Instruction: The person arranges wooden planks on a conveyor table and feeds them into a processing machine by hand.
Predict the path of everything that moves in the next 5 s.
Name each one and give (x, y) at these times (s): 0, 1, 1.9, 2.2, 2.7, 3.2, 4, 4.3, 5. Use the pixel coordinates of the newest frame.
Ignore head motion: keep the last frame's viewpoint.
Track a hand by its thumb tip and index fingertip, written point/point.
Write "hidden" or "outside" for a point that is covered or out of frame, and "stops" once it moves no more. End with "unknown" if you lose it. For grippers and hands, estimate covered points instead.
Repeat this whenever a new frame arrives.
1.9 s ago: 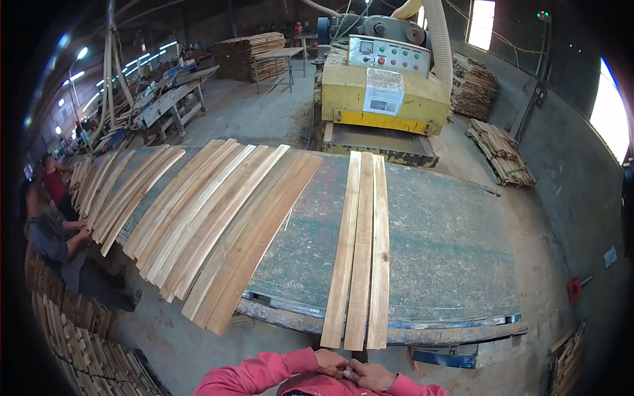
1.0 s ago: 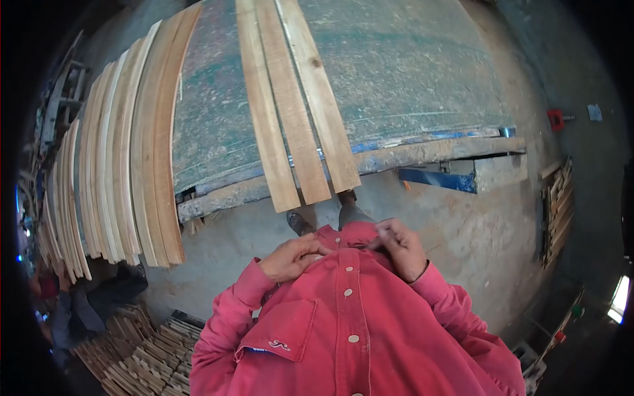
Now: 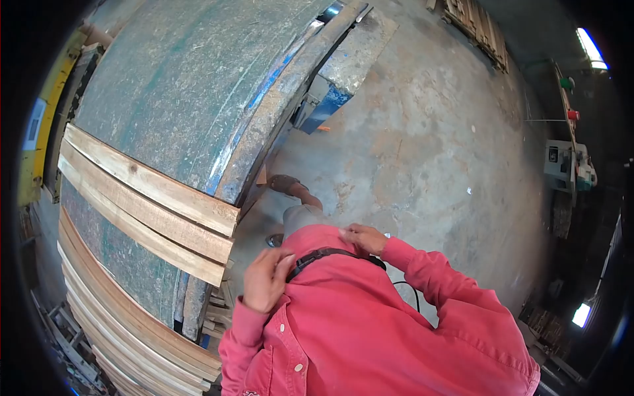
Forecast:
set of three pale wooden planks: (134, 203) (134, 203) (108, 190) (108, 184) (114, 189) (114, 186) (114, 186) (117, 182) (122, 182)
set of three brown wooden planks: (117, 302) (117, 302) (117, 302) (116, 293) (125, 292) (119, 278) (109, 253) (109, 243) (109, 247)
pale pinkish wooden plank: (118, 322) (118, 322) (118, 322) (118, 322) (118, 322) (118, 322) (118, 322) (118, 322) (114, 296)
left hand: (290, 259)/(287, 254) (175, 292)/(166, 282) (224, 266)/(173, 260) (177, 357)/(172, 379) (188, 350)/(191, 367) (181, 334)/(184, 355) (155, 274)/(133, 307) (157, 281)/(133, 300) (185, 337)/(178, 354)
right hand: (342, 231)/(346, 231) (224, 199)/(223, 179) (230, 248)/(184, 191) (232, 249)/(185, 190) (236, 257)/(183, 201) (236, 257)/(190, 199) (223, 264)/(182, 194) (227, 263)/(183, 195) (236, 265)/(190, 198)

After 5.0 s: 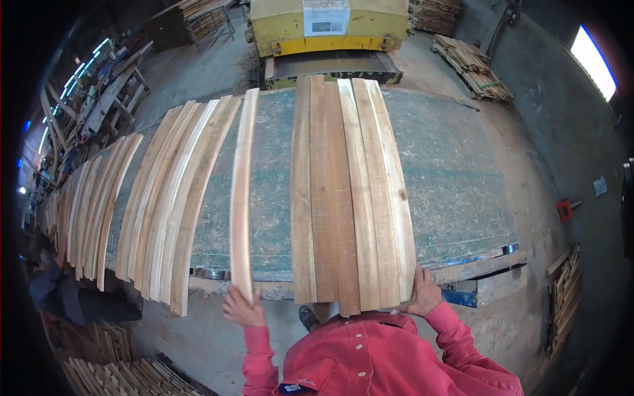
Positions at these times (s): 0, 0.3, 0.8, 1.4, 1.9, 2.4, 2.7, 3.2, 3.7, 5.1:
set of three pale wooden planks: (376, 185) (374, 182) (377, 172) (360, 112) (346, 88) (341, 80) (325, 69) stops
set of three brown wooden planks: (323, 186) (323, 186) (321, 175) (313, 119) (305, 94) (302, 86) (289, 74) stops
pale pinkish wooden plank: (240, 186) (280, 185) (281, 172) (278, 121) (275, 96) (273, 89) (270, 82) stops
batch of mixed wooden planks: (168, 193) (168, 193) (168, 193) (168, 193) (168, 193) (168, 193) (168, 193) (184, 204) (203, 202) (313, 210)
tan wooden plank: (194, 193) (194, 193) (194, 193) (194, 193) (194, 193) (194, 193) (194, 193) (194, 193) (214, 201) (387, 211)
left hand: (258, 289)/(228, 284) (305, 283)/(267, 266) (339, 307)/(305, 265) (328, 210)/(300, 171) (315, 146)/(297, 118) (307, 129)/(289, 107) (250, 201)/(235, 184) (129, 270)/(117, 273) (129, 215)/(124, 213) (289, 285)/(256, 264)
right hand: (394, 314)/(420, 261) (394, 315)/(418, 261) (391, 305)/(417, 260) (381, 210)/(399, 170) (360, 143)/(376, 115) (354, 127)/(373, 103) (369, 190)/(378, 173) (300, 234)/(300, 227) (185, 255)/(204, 228) (390, 291)/(416, 257)

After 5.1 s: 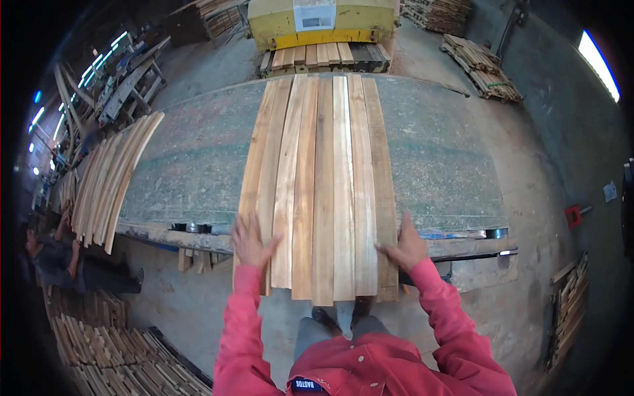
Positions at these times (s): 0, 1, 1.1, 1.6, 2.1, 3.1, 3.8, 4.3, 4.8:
batch of mixed wooden planks: (312, 178) (280, 193) (280, 193) (271, 200) (268, 187) (292, 65) (292, 48) (282, 44) (235, 43)
tan wooden plank: (382, 178) (389, 163) (391, 160) (391, 155) (391, 157) (373, 106) (363, 89) (363, 87) (361, 77)
left hand: (278, 237)/(249, 214) (269, 270)/(248, 254) (268, 270)/(247, 254) (269, 270)/(248, 255) (291, 297)/(255, 260) (288, 171)/(263, 143) (284, 125)/(270, 101) (283, 113)/(271, 92) (277, 102)/(266, 88)
right hand: (378, 249)/(407, 217) (371, 270)/(400, 267) (371, 268)/(401, 268) (368, 271)/(406, 264) (358, 306)/(400, 259) (364, 174)/(384, 144) (343, 117)/(365, 95) (336, 102)/(361, 92) (340, 99)/(362, 94)

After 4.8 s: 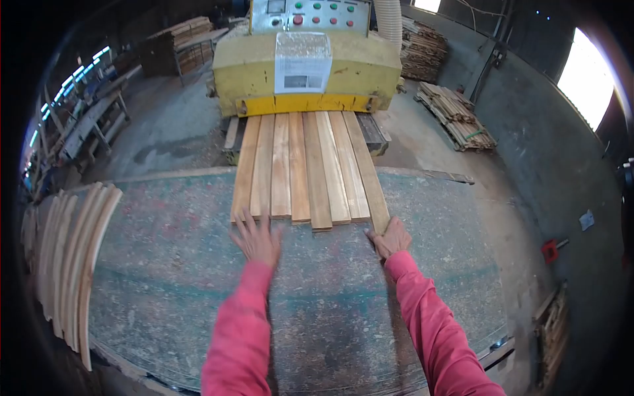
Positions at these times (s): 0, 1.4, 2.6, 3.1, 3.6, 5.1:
tan wooden plank: (368, 166) outside (209, 310) (208, 286) (203, 251) (200, 202)
left hand: (281, 229)/(264, 206) outside outside/(221, 385) (246, 378)/(218, 361) (233, 343)/(206, 323) (223, 268)/(199, 249)
right hand: (368, 230)/(392, 220) outside (357, 356)/(366, 344) (365, 361)/(374, 349) stops

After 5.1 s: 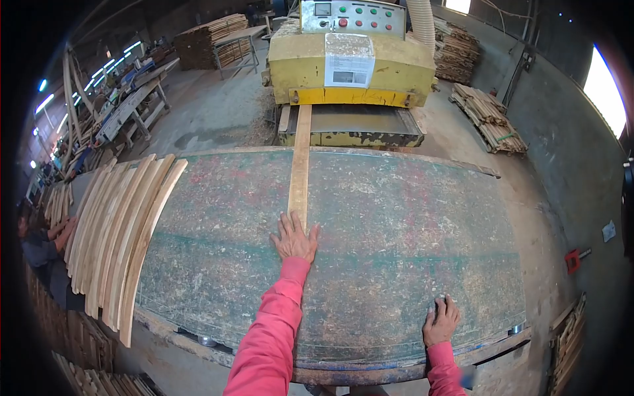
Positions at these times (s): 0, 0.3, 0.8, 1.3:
tan wooden plank: (299, 168) (297, 164) (295, 151) (296, 145)
left hand: (316, 227)/(291, 212) (315, 214)/(290, 200) (313, 199)/(291, 183) (318, 181)/(294, 165)

